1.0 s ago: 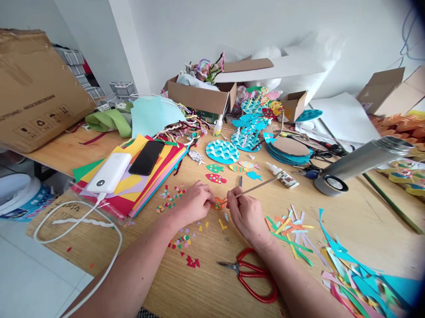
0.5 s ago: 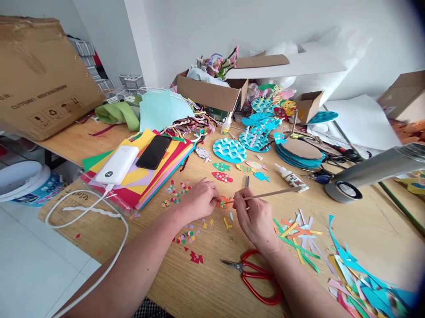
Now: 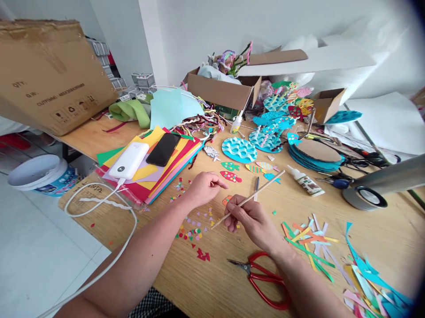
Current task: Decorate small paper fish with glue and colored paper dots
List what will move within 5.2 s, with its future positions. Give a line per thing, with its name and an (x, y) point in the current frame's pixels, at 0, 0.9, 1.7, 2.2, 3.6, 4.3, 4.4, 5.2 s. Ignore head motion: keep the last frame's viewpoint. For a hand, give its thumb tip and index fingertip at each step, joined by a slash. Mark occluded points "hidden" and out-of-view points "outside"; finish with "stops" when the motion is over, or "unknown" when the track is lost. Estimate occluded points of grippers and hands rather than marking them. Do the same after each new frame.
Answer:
thin wooden stick: (248, 200) (262, 192) (258, 201) (258, 205) (251, 206) (279, 194) stops
left hand: (216, 186)/(228, 189) (226, 193)/(234, 194) (225, 184)/(221, 193) (225, 185)/(218, 194) (224, 186)/(221, 195) (217, 196)/(229, 201) (217, 197)/(230, 205) (219, 198)/(231, 206)
right hand: (225, 203)/(228, 216) (237, 194)/(239, 207) (226, 203)/(224, 216) (224, 205)/(221, 213) (222, 206)/(223, 219) (253, 193)/(249, 206) (253, 194)/(250, 206) (250, 196)/(247, 207)

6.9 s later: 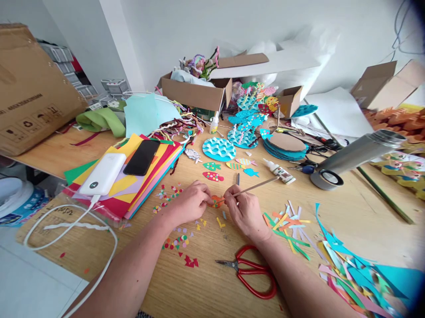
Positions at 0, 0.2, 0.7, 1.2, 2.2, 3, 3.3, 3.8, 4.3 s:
thin wooden stick: (250, 188) (250, 188) (260, 188) (254, 188) (225, 206) (251, 183) (248, 185) (217, 199) (218, 200)
left hand: (202, 201)/(214, 205) (202, 201)/(214, 205) (199, 197)/(212, 200) (193, 187)/(205, 187) (191, 182)/(203, 180) (196, 190)/(207, 193) (196, 191)/(206, 194) (190, 183)/(200, 181) (191, 183)/(201, 181)
right hand: (228, 193)/(228, 204) (228, 193)/(227, 203) (233, 189)/(230, 198) (219, 193)/(218, 205) (201, 211)/(201, 223) (229, 188)/(227, 199) (224, 191)/(223, 202) (201, 204)/(201, 214) (200, 205)/(200, 215)

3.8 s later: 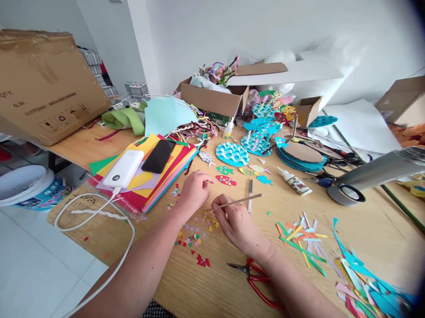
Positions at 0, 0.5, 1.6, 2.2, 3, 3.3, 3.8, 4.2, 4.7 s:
thin wooden stick: (233, 202) (234, 203) (262, 188) (253, 191) (257, 187) (243, 178) (239, 181) (239, 181) (250, 179)
left hand: (204, 184)/(215, 183) (205, 184)/(216, 184) (207, 191)/(219, 194) (207, 191)/(218, 194) (205, 188)/(215, 191) (204, 186)/(214, 189) (205, 186)/(213, 188) (204, 186)/(214, 188) (208, 190)/(217, 193)
right hand: (216, 206)/(216, 215) (215, 206)/(214, 216) (238, 193)/(237, 202) (231, 195)/(231, 206) (231, 192)/(230, 204) (227, 186)/(228, 198) (225, 188)/(227, 199) (224, 190)/(225, 198) (233, 185)/(233, 196)

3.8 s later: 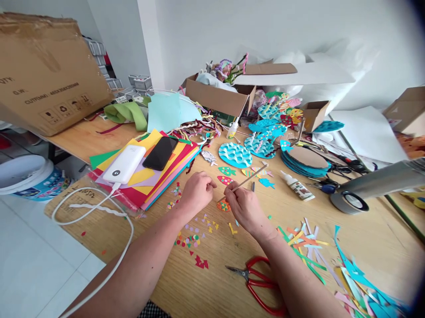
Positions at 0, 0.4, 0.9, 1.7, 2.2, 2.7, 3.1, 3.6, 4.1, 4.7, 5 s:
thin wooden stick: (242, 183) (243, 184) (254, 182) (249, 184) stops
left hand: (206, 186)/(215, 189) (206, 186)/(215, 188) (209, 190)/(219, 193) (211, 195)/(220, 198) (214, 197)/(221, 201) (217, 200)/(220, 201) stops
right hand: (227, 190)/(229, 201) (227, 191)/(227, 200) (236, 187)/(235, 198) (234, 189)/(236, 201) stops

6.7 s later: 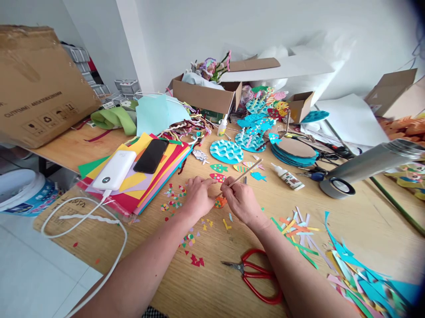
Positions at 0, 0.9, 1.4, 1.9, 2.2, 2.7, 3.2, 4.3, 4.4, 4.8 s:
thin wooden stick: (238, 178) (239, 180) (226, 199) (225, 200) (223, 200) (245, 178) (227, 195) (225, 197) (224, 198) (222, 200)
left hand: (214, 196)/(217, 183) (209, 193)/(214, 182) (206, 180)/(210, 173) (207, 179)/(210, 172) (207, 179)/(211, 172) (207, 184)/(214, 176) (203, 180)/(209, 170) stops
right hand: (224, 186)/(225, 196) (221, 195)/(222, 204) (213, 212)/(212, 220) (212, 212)/(209, 219) (210, 212)/(207, 220) (224, 194)/(225, 205) (214, 210)/(212, 217) (213, 209)/(211, 217) (211, 211)/(210, 218) (209, 212)/(209, 219)

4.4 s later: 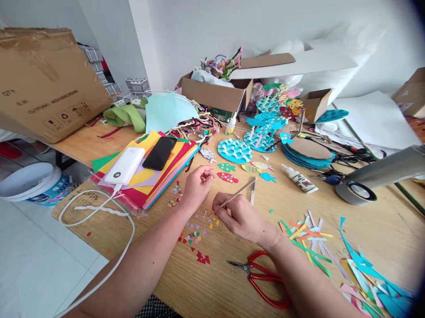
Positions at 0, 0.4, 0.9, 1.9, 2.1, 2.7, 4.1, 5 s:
thin wooden stick: (232, 197) (230, 199) (254, 177) (248, 179) stops
left hand: (211, 177)/(216, 168) (210, 177)/(215, 168) (216, 192)/(225, 183) (216, 198)/(227, 193) (217, 198)/(227, 194) (217, 199)/(227, 195) (218, 199)/(223, 200) (218, 199)/(223, 199)
right hand: (218, 209)/(217, 216) (217, 210)/(216, 218) (237, 184)/(239, 196) (233, 186)/(233, 195) stops

